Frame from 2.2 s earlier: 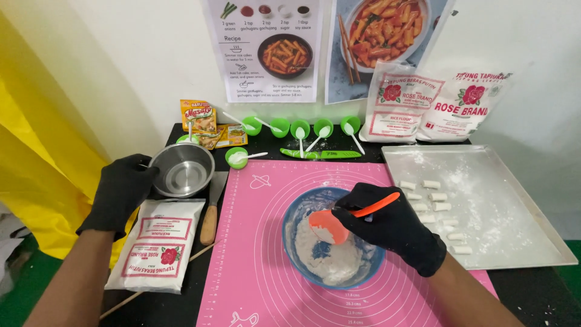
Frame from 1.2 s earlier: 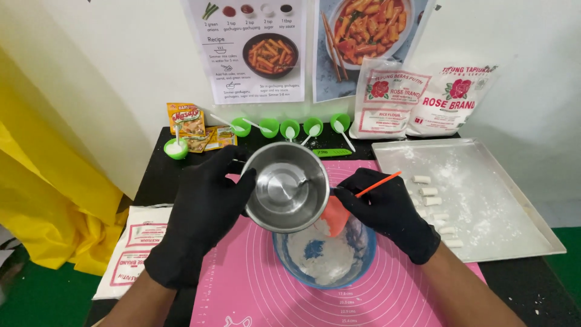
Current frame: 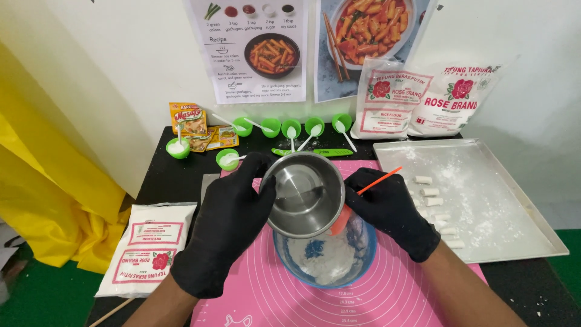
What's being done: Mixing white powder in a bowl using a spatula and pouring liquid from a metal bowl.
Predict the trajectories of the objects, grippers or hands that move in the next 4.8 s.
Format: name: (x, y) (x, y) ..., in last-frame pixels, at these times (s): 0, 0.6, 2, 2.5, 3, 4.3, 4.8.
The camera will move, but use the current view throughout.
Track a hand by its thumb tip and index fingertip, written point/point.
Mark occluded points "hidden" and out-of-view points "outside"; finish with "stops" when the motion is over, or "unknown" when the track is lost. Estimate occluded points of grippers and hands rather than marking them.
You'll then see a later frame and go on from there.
stainless steel bowl: (301, 194) (301, 191) (300, 189) (302, 190) (275, 185) (166, 174) (166, 174)
orange plastic spatula: (358, 194) (358, 195) (357, 195) (356, 196) (352, 197) (349, 198) (350, 206)
left hand: (271, 187)/(270, 168) (271, 183)/(270, 167) (268, 182)/(264, 162) (268, 185)/(264, 167) (244, 179)/(238, 165) (121, 158)/(115, 153) (297, 203)/(305, 190)
right hand: (342, 188)/(349, 195) (343, 187)/(351, 196) (342, 187)/(352, 196) (341, 188)/(352, 197) (341, 187)/(348, 197) (340, 190)/(343, 197) (329, 211)/(329, 195)

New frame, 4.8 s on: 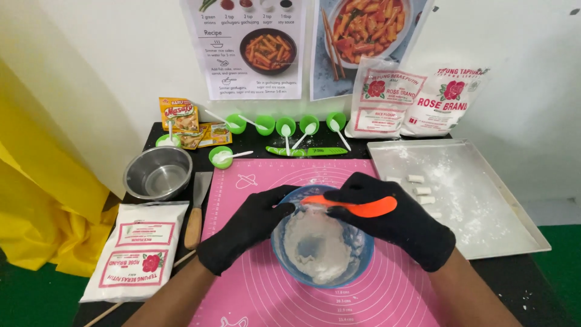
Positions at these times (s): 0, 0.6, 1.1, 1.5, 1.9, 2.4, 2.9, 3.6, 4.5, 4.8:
orange plastic spatula: (350, 206) (335, 224) (354, 216) (332, 235) (341, 239) (343, 228) (358, 219) (349, 227) (333, 222) (336, 221)
right hand: (328, 212)/(327, 196) (317, 230)/(314, 216) (336, 218)/(333, 210) (314, 241)/(304, 228) (322, 240)/(318, 234) (323, 230)/(317, 221) (335, 228)/(333, 219) (332, 238)/(331, 227) (315, 229)/(315, 219) (316, 231)/(317, 219)

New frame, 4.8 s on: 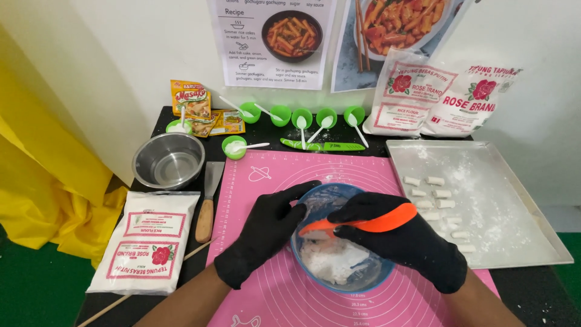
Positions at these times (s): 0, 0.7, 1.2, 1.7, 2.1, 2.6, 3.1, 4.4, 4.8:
orange plastic spatula: (358, 223) (356, 220) (365, 234) (365, 236) (362, 225) (363, 229) (397, 238) (385, 209) (376, 218)
right hand: (336, 232)/(337, 219) (338, 225)/(337, 213) (345, 248)/(333, 235) (345, 253)/(332, 237) (337, 237)/(334, 223) (346, 234)/(343, 219) (369, 242)/(361, 229) (359, 212)/(360, 209) (351, 219)/(347, 209)

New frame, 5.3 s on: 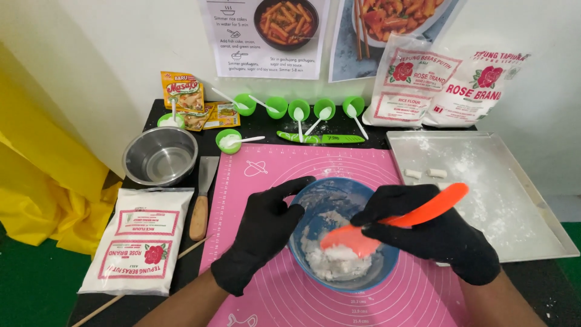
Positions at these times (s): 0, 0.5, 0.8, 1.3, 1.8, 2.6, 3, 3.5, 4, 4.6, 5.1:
orange plastic spatula: (391, 223) (367, 224) (378, 225) (376, 219) (369, 214) (367, 225) (371, 213) (365, 235) (375, 235) (371, 220) (386, 207)
left hand: (298, 207)/(310, 178) (298, 207)/(310, 179) (299, 207)/(313, 181) (301, 206)/(314, 181) (300, 204)/(312, 174) (302, 205)/(313, 180) (301, 206)/(313, 180) (300, 207)/(314, 181) (301, 206)/(314, 180) (309, 203)/(311, 174) (320, 233)/(330, 217)
right hand: (361, 232)/(362, 225) (342, 224)/(342, 217) (352, 231)/(343, 223) (351, 224)/(338, 207) (345, 213)/(342, 206) (343, 232)/(337, 224) (349, 213)/(335, 201) (337, 244)/(332, 236) (351, 244)/(340, 235) (348, 227)/(337, 214) (358, 216)/(355, 209)

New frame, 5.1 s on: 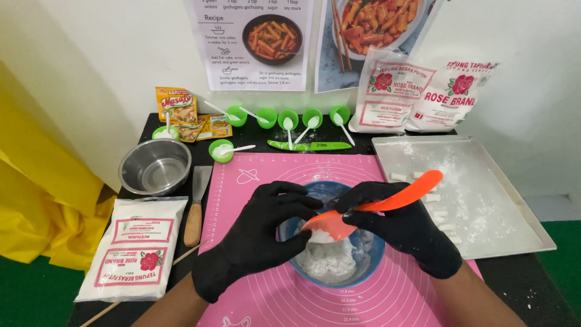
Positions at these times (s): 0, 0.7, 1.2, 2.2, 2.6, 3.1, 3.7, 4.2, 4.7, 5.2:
orange plastic spatula: (370, 207) (363, 227) (361, 240) (358, 241) (361, 239) (356, 258) (361, 249) (363, 257) (368, 252) (365, 259)
left hand: (309, 234)/(318, 218) (312, 235)/(320, 208) (316, 242)/(325, 235) (308, 247)/(325, 225) (320, 250)/(321, 224) (313, 251)/(326, 230) (315, 242)/(326, 229) (312, 239)/(326, 225) (316, 240)/(327, 233) (307, 242)/(327, 233)
right hand: (345, 217)/(342, 210) (332, 238)/(330, 227) (326, 247)/(323, 236) (319, 245)/(319, 235) (324, 242)/(325, 231) (319, 252)/(316, 243) (326, 247)/(324, 236) (324, 250)/(322, 239) (330, 247)/(328, 237) (324, 252)/(323, 239)

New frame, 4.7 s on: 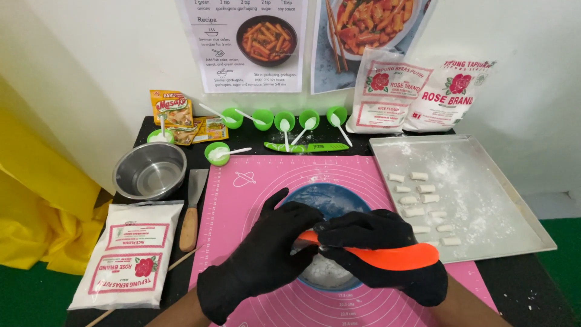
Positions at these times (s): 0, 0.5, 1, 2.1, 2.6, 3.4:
left hand: (312, 243)/(322, 236) (302, 245)/(322, 236) (313, 241)/(324, 227) (315, 243)/(323, 225) (295, 243)/(322, 226) (296, 240)/(322, 222)

